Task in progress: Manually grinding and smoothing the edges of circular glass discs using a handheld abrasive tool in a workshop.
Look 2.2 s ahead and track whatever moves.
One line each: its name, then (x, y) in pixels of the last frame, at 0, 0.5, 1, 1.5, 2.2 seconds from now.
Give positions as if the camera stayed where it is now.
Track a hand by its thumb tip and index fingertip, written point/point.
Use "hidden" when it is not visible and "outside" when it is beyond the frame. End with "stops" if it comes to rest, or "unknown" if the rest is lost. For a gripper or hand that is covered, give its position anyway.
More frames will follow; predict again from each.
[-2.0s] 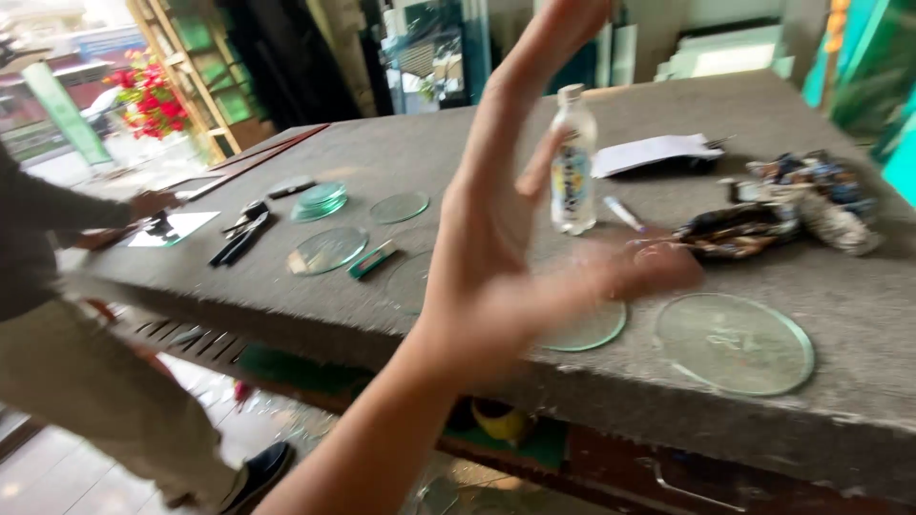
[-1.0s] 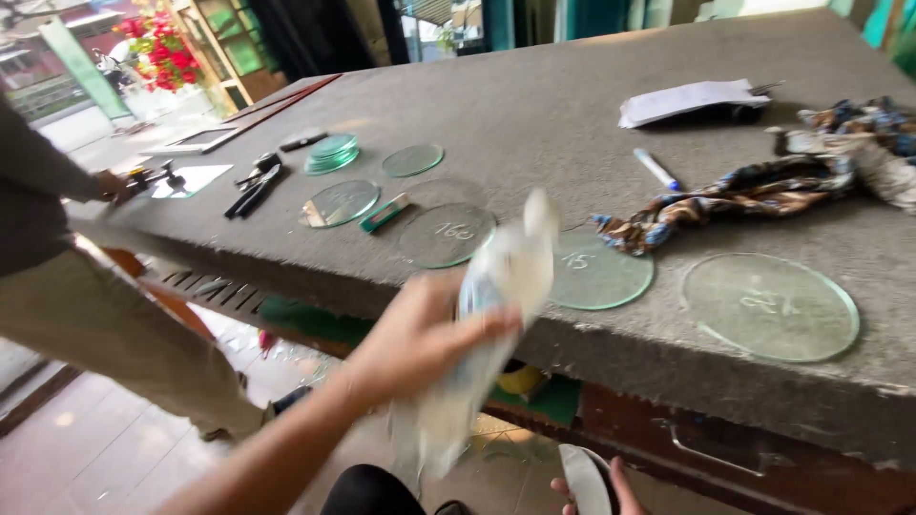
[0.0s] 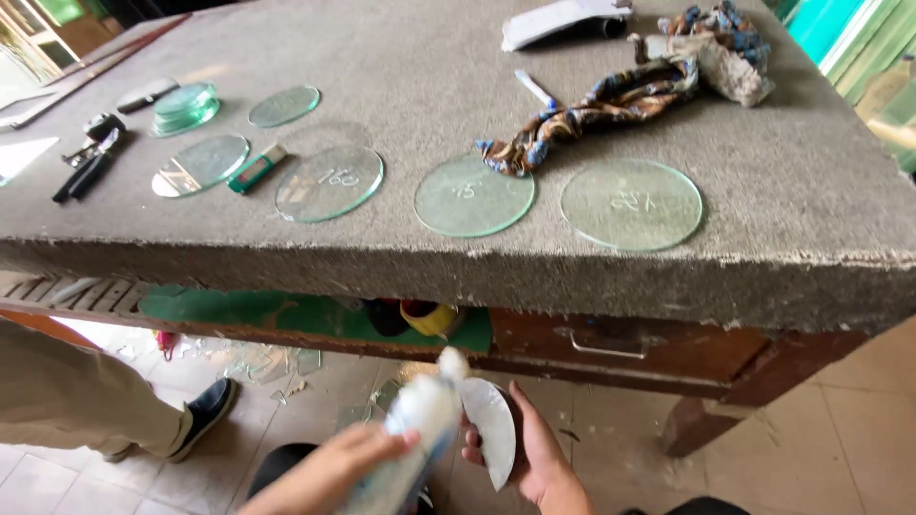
Revive plastic bottle: (408, 436) (405, 31) (407, 63) stops
glass disc marked 160: (329, 183) (329, 183) (334, 182) (336, 219) (320, 230)
left hand: (412, 432)/(410, 448) (440, 33)/(411, 13) (362, 135)/(344, 134) (371, 188)/(344, 179) (343, 255)/(336, 264)
right hand: (511, 380)/(462, 403) (515, 380)/(472, 394) (507, 378)/(469, 422) (496, 387)/(474, 423) (498, 395)/(490, 413)

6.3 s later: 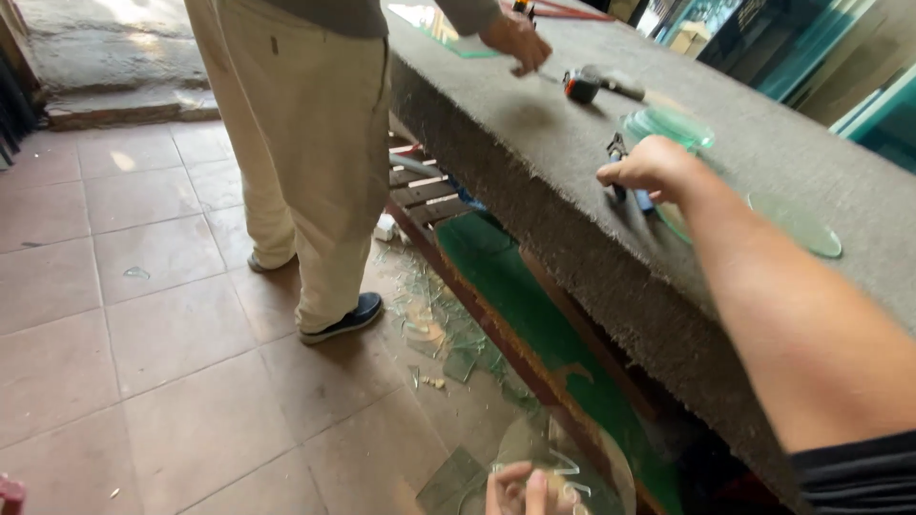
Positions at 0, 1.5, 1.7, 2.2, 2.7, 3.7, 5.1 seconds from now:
blue-handled pliers: (627, 175) outside outside outside outside outside outside
right hand: (599, 174)/(625, 176) outside outside outside outside outside outside

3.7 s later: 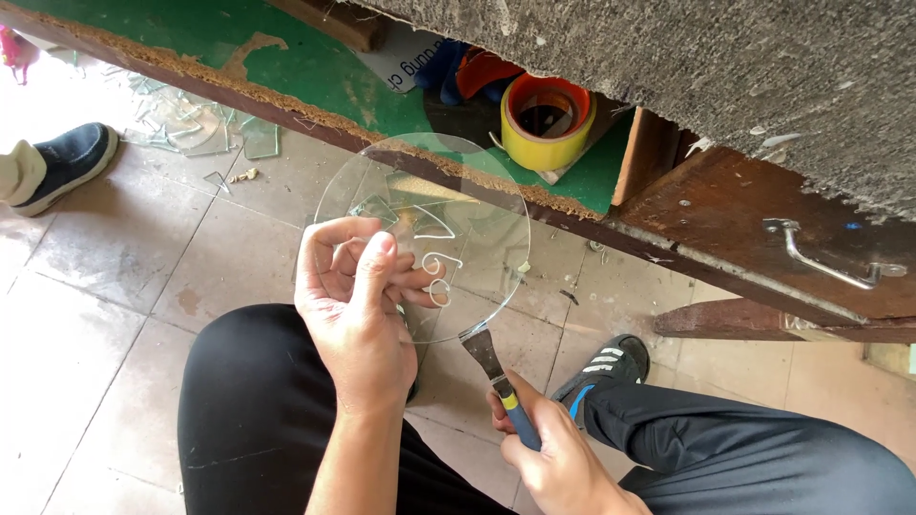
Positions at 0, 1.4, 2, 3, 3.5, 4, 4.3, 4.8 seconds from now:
half-round grinding stone: hidden hidden hidden hidden hidden outside outside (760, 383)
glass disc marked 160: (422, 237) (409, 234) (407, 237) (359, 205) (377, 214) (394, 222) (434, 272) (501, 316)
blue-handled pliers: (505, 391) (499, 388) (514, 376) outside outside stops
left hand: (384, 236)/(376, 236) (369, 232)/(362, 233) (364, 233)/(357, 234) (318, 204)/(322, 214) unknown
right hand: (510, 436)/(483, 394) (514, 433)/(483, 380) (528, 425)/(484, 358) outside unknown

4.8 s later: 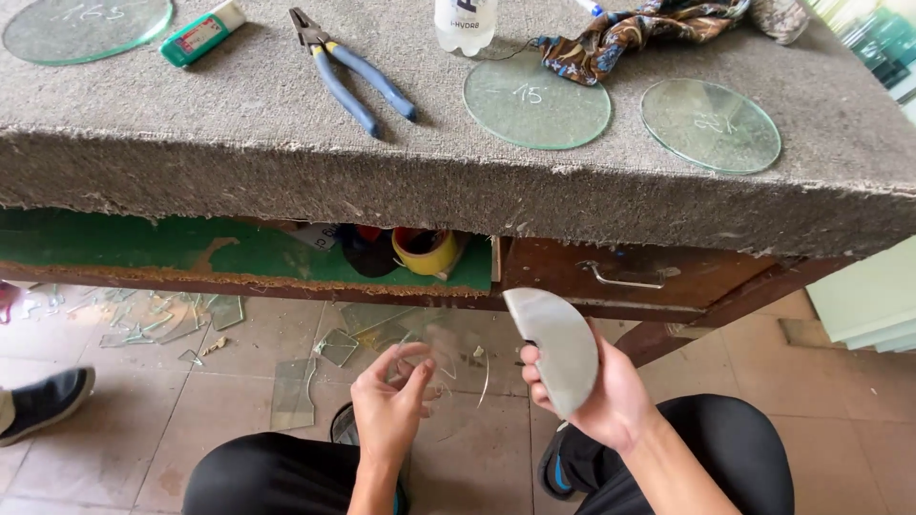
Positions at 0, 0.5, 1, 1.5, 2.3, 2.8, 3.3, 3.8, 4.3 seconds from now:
half-round grinding stone: (555, 351) (480, 327) (488, 323) (494, 328) (520, 329) (545, 335) (563, 336) (571, 334) (491, 349)
glass disc marked 160: (429, 375) (447, 383) (456, 393) (455, 392) (472, 383) (471, 376) (467, 375) (473, 381) (453, 387)
left hand: (431, 357)/(430, 351) (449, 368)/(451, 352) (462, 386)/(466, 364) (459, 388)/(461, 365) (460, 386)/(483, 362) (456, 375)/(482, 368) (448, 379)/(467, 373) (435, 394)/(471, 387) (463, 376)/(471, 359)
right hand: (574, 317)/(523, 327) (492, 345)/(481, 306) (494, 338)/(491, 313) (497, 341)/(493, 318) (527, 345)/(516, 323) (580, 340)/(565, 317) (605, 341)/(590, 317) (609, 339)/(589, 318) (498, 382)/(500, 334)

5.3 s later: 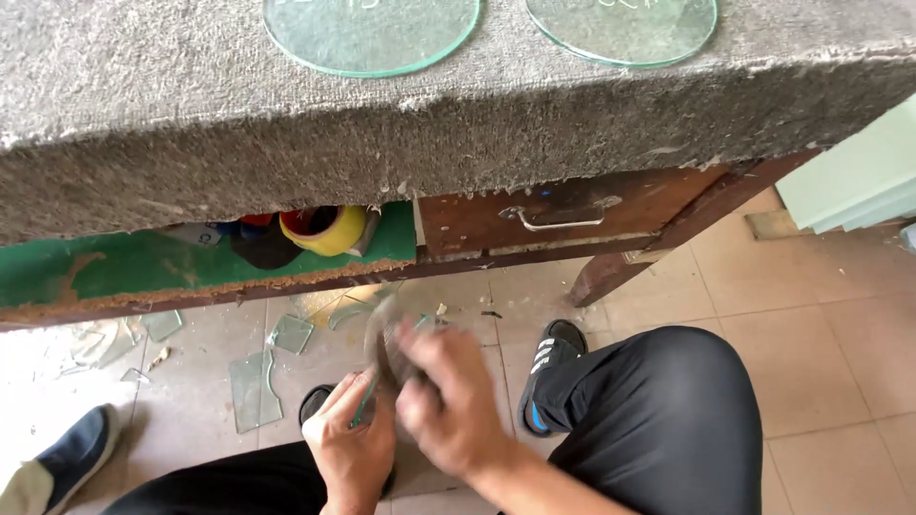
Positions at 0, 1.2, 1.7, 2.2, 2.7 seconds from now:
half-round grinding stone: (389, 348) (481, 333) (458, 318) (419, 322) (438, 313)
glass disc marked 160: (375, 389) (377, 368) (404, 371) (397, 373) (410, 374)
left hand: (372, 389)/(376, 377) (350, 371)/(338, 375) (391, 377)/(392, 345) (403, 386)/(404, 355) (406, 390)/(412, 358)
right hand: (411, 380)/(398, 338) (509, 304)/(471, 307) (478, 316)/(451, 305) (428, 341)/(419, 308) (448, 316)/(445, 284)

